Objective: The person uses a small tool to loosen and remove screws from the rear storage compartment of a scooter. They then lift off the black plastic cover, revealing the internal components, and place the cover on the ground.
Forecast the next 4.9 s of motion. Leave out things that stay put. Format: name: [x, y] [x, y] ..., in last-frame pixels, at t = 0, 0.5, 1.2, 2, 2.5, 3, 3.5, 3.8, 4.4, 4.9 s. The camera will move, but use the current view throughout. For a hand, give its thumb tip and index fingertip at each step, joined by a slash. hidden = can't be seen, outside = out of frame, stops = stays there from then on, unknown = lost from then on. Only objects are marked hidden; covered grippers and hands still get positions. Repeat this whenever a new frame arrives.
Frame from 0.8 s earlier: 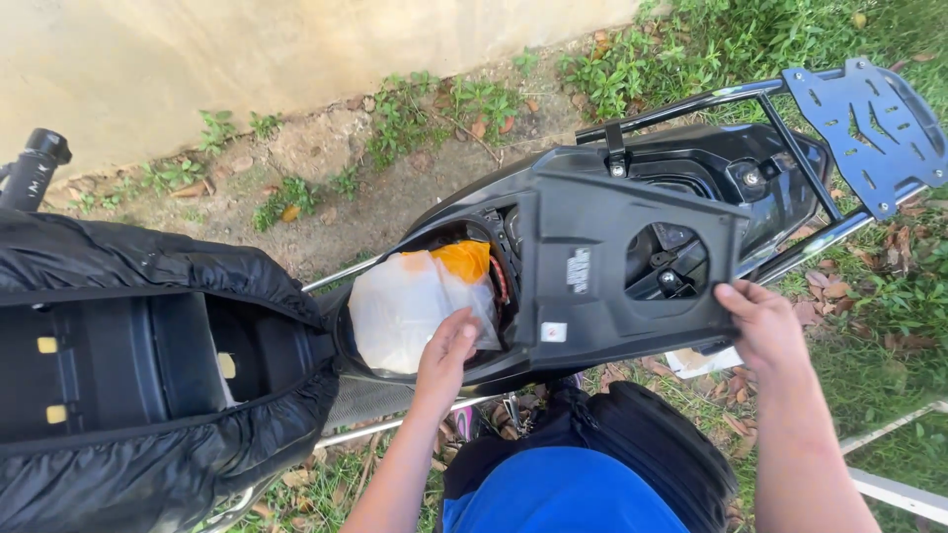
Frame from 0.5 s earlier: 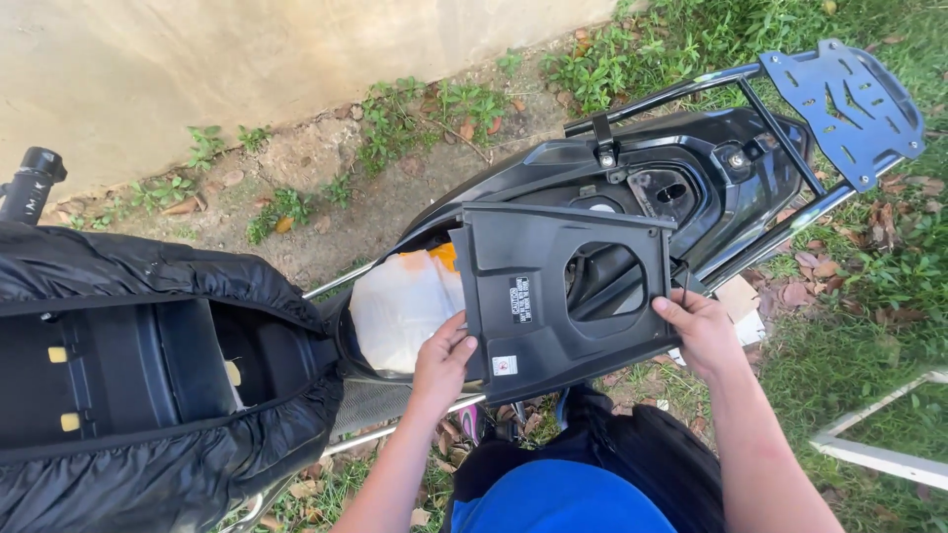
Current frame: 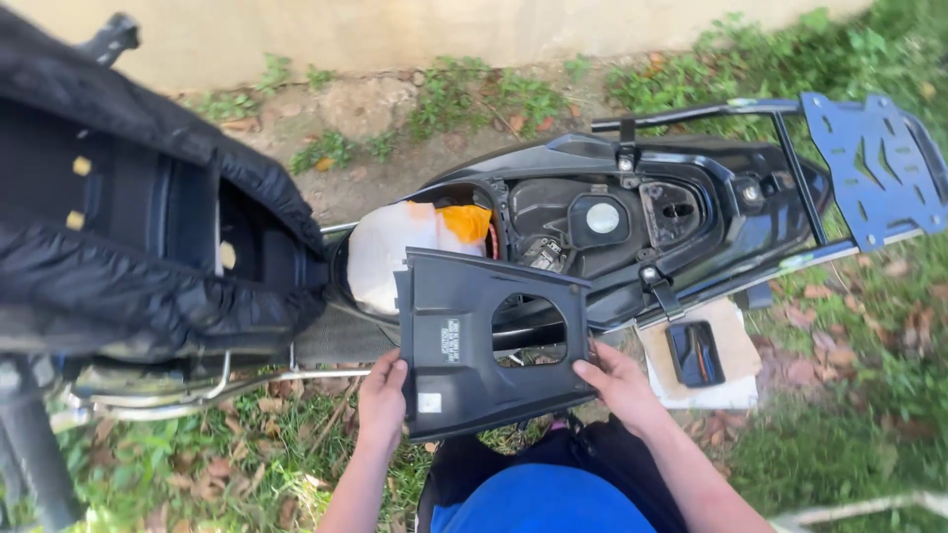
black plastic cover with a hole: [492, 342] [517, 345] [432, 354] [464, 361] [500, 374] [466, 374] [458, 371] [459, 376] [689, 485] outside
left hand: [399, 365]/[401, 351] [425, 405]/[429, 384] [328, 453]/[326, 434] [373, 341]/[337, 308] [456, 343]/[460, 336] [406, 343]/[416, 340] [398, 354]/[400, 341] [402, 349]/[406, 337] [564, 431]/[561, 405] [658, 471]/[658, 454]
right hand: [575, 365]/[567, 349] [610, 356]/[607, 349] [501, 391]/[514, 359] [539, 422]/[543, 413] [611, 388]/[606, 385] [549, 371]/[555, 357] [544, 366]/[549, 356] [532, 404]/[540, 379] outside outside

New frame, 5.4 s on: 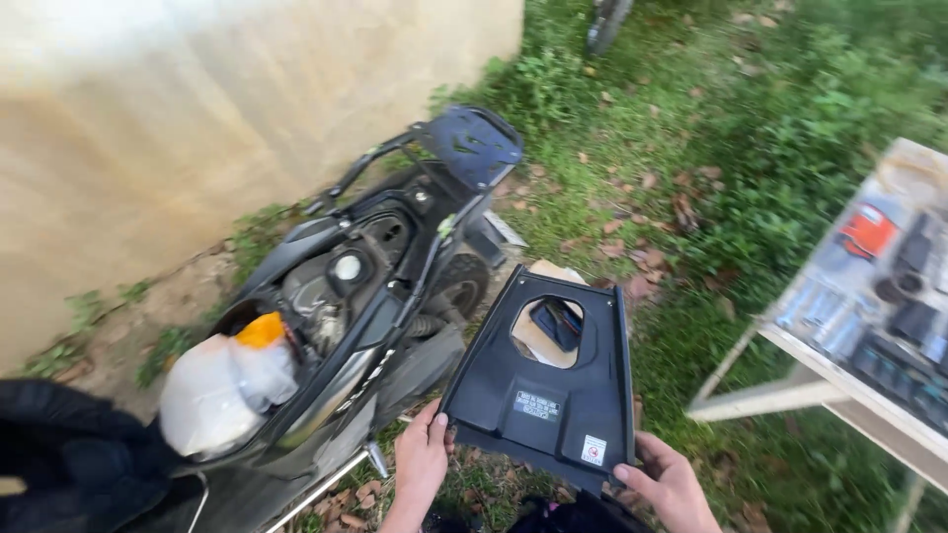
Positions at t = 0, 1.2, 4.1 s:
black plastic cover with a hole: [542, 375] [645, 338] hidden
left hand: [439, 417]/[446, 398] [529, 358]/[532, 344] outside
right hand: [615, 460]/[617, 433] [713, 452]/[723, 476] [864, 509]/[850, 467]

